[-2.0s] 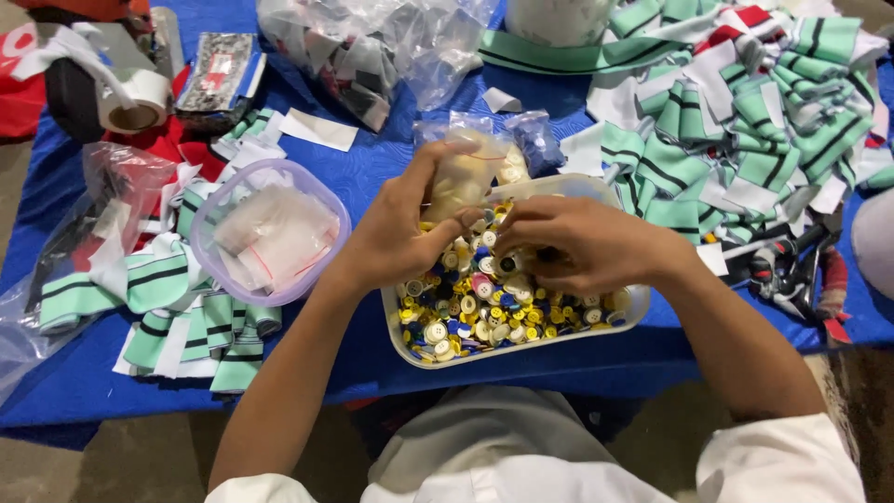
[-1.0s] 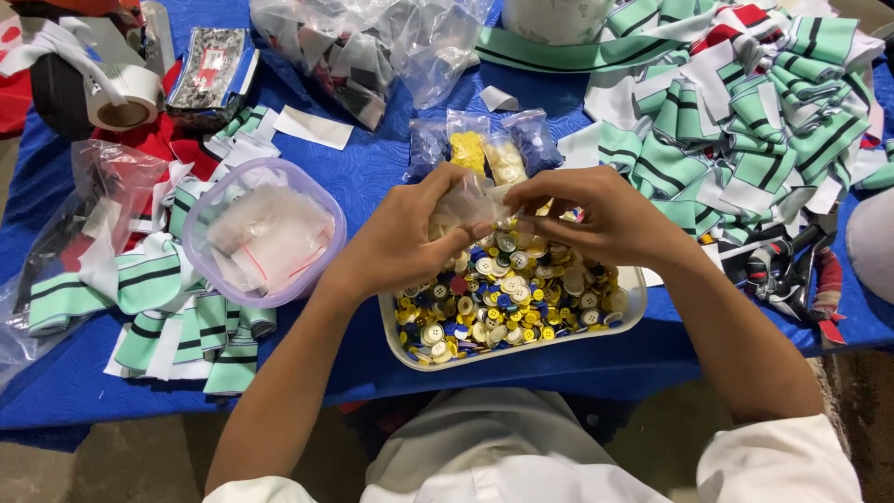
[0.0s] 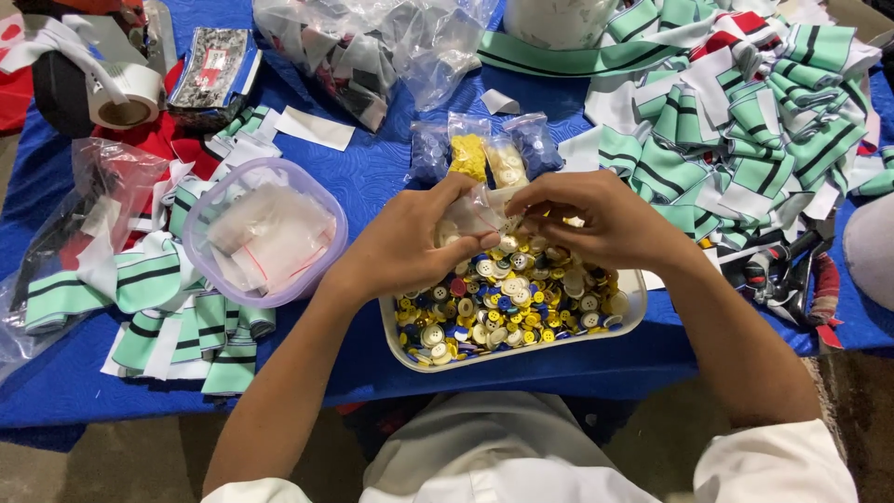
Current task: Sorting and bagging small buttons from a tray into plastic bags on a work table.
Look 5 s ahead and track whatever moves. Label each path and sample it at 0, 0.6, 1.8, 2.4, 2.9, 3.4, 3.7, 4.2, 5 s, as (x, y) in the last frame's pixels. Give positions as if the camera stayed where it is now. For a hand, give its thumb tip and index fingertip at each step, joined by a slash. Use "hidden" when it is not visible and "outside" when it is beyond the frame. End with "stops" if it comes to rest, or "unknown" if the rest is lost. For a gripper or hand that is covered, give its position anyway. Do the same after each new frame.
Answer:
small clear zip bag of cream buttons: (472, 217) (475, 233) (468, 218) (467, 215) (468, 223) (474, 234) (483, 227) (463, 203) (457, 203)
left hand: (494, 243)/(486, 199) (499, 262)/(494, 216) (490, 250)/(491, 193) (482, 233)/(484, 203) (499, 251)/(488, 204) (498, 267)/(494, 222) (492, 261)/(504, 205) (489, 236)/(487, 184) (492, 224)/(484, 193)
right hand: (530, 226)/(508, 213) (528, 232)/(508, 228) (515, 249)/(502, 236) (531, 226)/(508, 222) (525, 229)/(508, 228) (522, 241)/(515, 232) (520, 227)/(507, 219) (528, 249)/(504, 241) (514, 267)/(505, 268)

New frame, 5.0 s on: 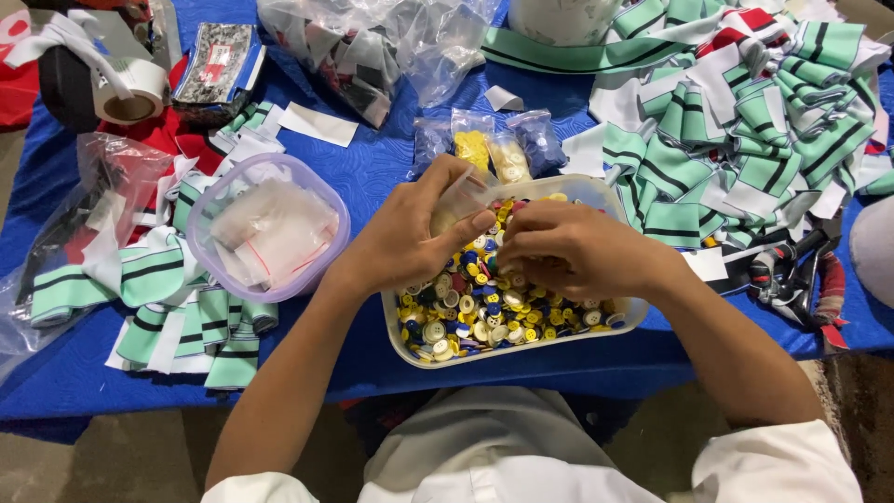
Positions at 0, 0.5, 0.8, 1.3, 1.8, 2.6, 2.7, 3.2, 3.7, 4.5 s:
small clear zip bag of cream buttons: (460, 200) (465, 209) (470, 213) (480, 229) (465, 200) (462, 200) (463, 193) (461, 205) (468, 208) (478, 231)
left hand: (495, 220)/(486, 189) (498, 233)/(496, 173) (499, 232)/(490, 209) (498, 264)/(489, 219) (489, 221)/(493, 195) (482, 214)/(483, 203) (484, 212)/(482, 199) (470, 223)/(489, 180) (495, 231)/(495, 191) (504, 263)/(504, 213)
right hand: (516, 264)/(507, 265) (524, 272)/(500, 268) (520, 265)/(508, 263) (520, 222)/(508, 212) (530, 260)/(517, 264) (522, 230)/(498, 223) (521, 224)/(498, 219) (525, 243)/(501, 233) (517, 271)/(507, 255) (528, 219)/(512, 212)

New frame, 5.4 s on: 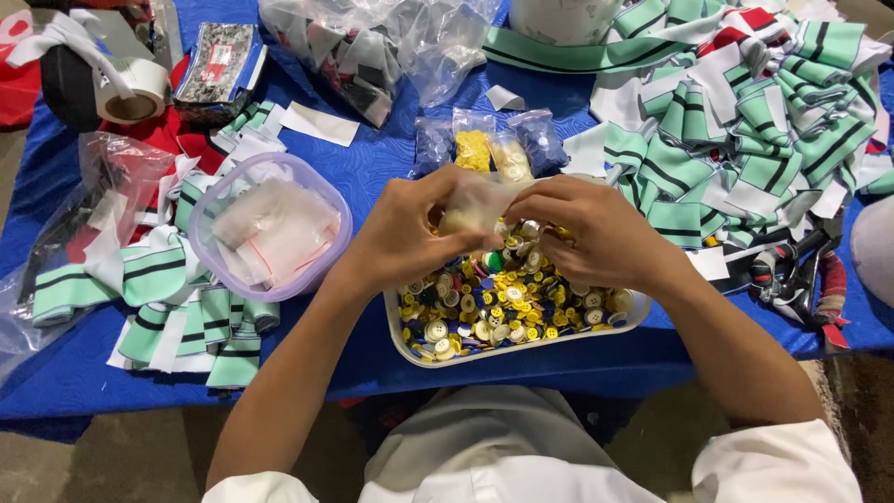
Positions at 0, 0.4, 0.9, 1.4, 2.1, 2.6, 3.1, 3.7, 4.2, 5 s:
small clear zip bag of cream buttons: (475, 204) (463, 196) (468, 204) (486, 232) (489, 204) (461, 206) (455, 198) (478, 213) (480, 222) (477, 190)
left hand: (497, 241)/(496, 192) (495, 221)/(490, 176) (499, 228)/(495, 181) (499, 258)/(505, 212) (498, 251)/(495, 183) (483, 229)/(498, 177) (495, 226)/(468, 167) (503, 237)/(490, 194) (506, 255)/(496, 202) (492, 226)/(492, 159)
right hand: (538, 233)/(506, 222) (545, 267)/(511, 246) (519, 238)/(503, 232) (525, 230)/(513, 219) (513, 377)/(479, 359) (677, 497)/(697, 488) (517, 258)/(488, 233) (520, 222)/(510, 225) (525, 215)/(511, 193) (514, 257)/(499, 244)

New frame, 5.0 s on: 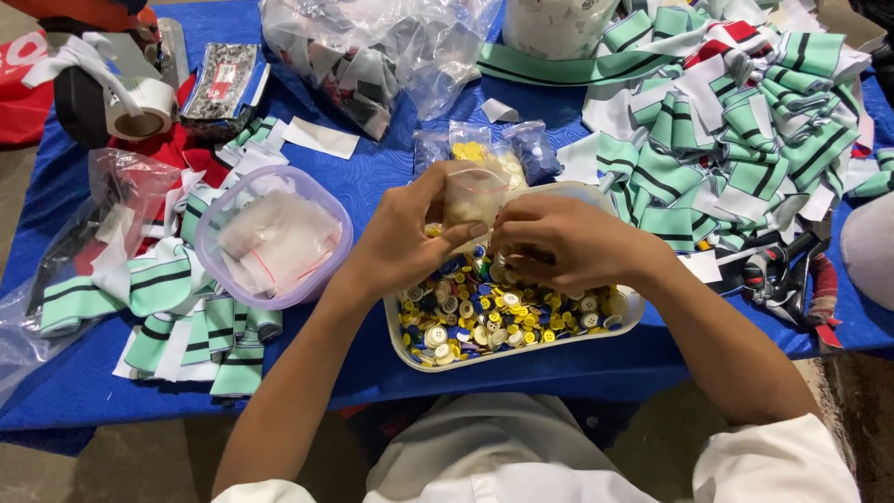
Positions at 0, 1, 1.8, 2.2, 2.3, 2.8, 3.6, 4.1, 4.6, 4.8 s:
small clear zip bag of cream buttons: (472, 200) (467, 212) (470, 221) (470, 205) (465, 208) (465, 211) (461, 206) (468, 211) (476, 229) (468, 218)
left hand: (487, 233)/(486, 170) (492, 246)/(490, 183) (495, 255)/(494, 214) (492, 243)/(486, 174) (488, 237)/(484, 172) (487, 229)/(482, 200) (488, 227)/(478, 206) (494, 239)/(480, 206) (496, 261)/(498, 225) (492, 242)/(487, 218)
right hand: (509, 264)/(495, 251) (513, 237)/(500, 227) (530, 205)/(508, 195) (507, 274)/(488, 262) (506, 269)/(490, 262) (511, 233)/(492, 229) (508, 258)/(496, 248) (513, 216)/(494, 212) (523, 216)/(498, 201) (533, 209)/(506, 199)

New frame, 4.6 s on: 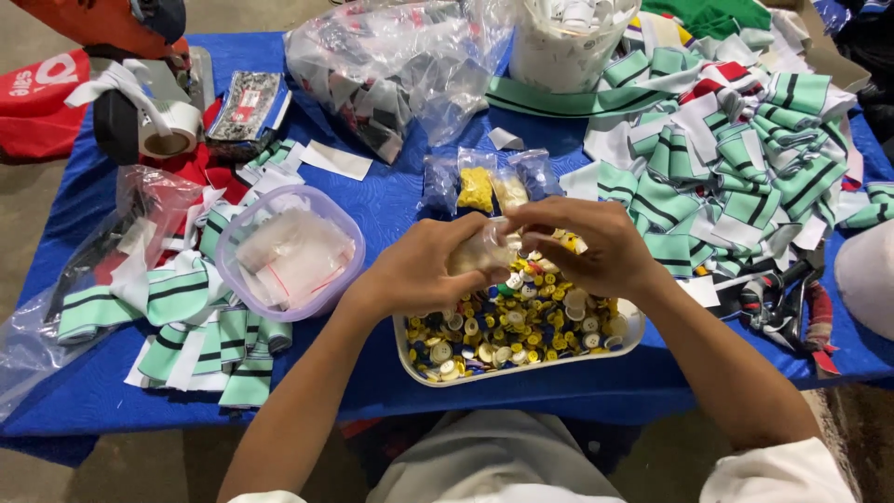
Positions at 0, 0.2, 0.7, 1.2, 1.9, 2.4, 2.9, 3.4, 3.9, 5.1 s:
small clear zip bag of cream buttons: (483, 247) (476, 236) (466, 229) (471, 233) (476, 236) (470, 230) (469, 211) (467, 216) (469, 228) (485, 247)
left hand: (502, 278)/(504, 244) (498, 259)/(494, 237) (494, 247)/(487, 231) (497, 254)/(491, 234) (500, 257)/(492, 234) (493, 267)/(498, 203) (494, 250)/(484, 183) (480, 247)/(487, 191) (489, 249)/(491, 206) (496, 281)/(499, 242)
right hand: (528, 236)/(505, 221) (538, 229)/(513, 220) (508, 286)/(488, 282) (515, 251)/(498, 245) (527, 227)/(506, 224) (529, 224)/(515, 201) (517, 280)/(499, 271) (512, 269)/(495, 260) (514, 255)/(494, 253) (516, 245)/(504, 238)

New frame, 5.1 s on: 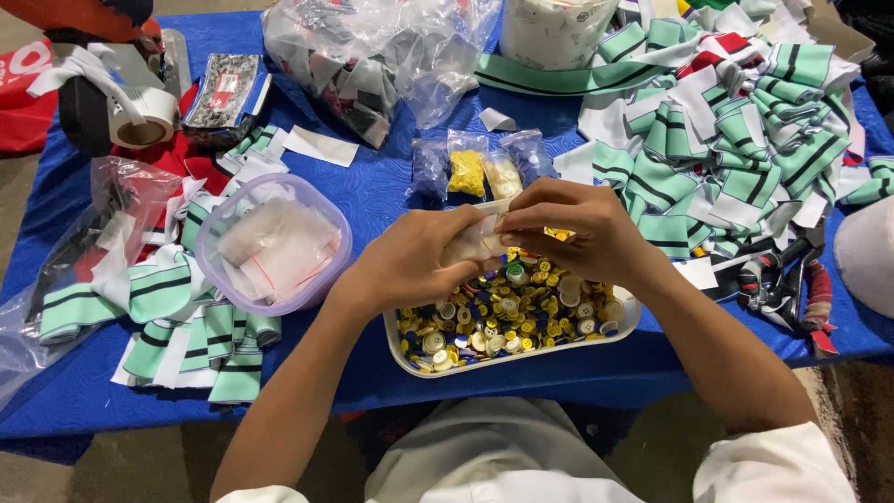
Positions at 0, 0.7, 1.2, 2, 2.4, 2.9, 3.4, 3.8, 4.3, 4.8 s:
small clear zip bag of cream buttons: (476, 235) (477, 227) (478, 229) (480, 228) (480, 229) (479, 228) (483, 231) (478, 228) (474, 217) (473, 219)
left hand: (489, 269)/(492, 229) (488, 265)/(488, 220) (489, 265)/(498, 220) (492, 258)/(499, 213) (491, 263)/(495, 224) (479, 250)/(496, 216) (485, 259)/(504, 219) (480, 259)/(496, 214) (482, 246)/(481, 214) (489, 246)/(487, 206)
right hand: (509, 232)/(496, 225) (514, 222)/(496, 220) (508, 252)/(501, 249) (517, 228)/(497, 222) (509, 239)/(490, 230) (519, 228)/(500, 222) (511, 238)/(493, 229) (511, 240)/(498, 234) (523, 215)/(513, 191) (506, 275)/(488, 247)

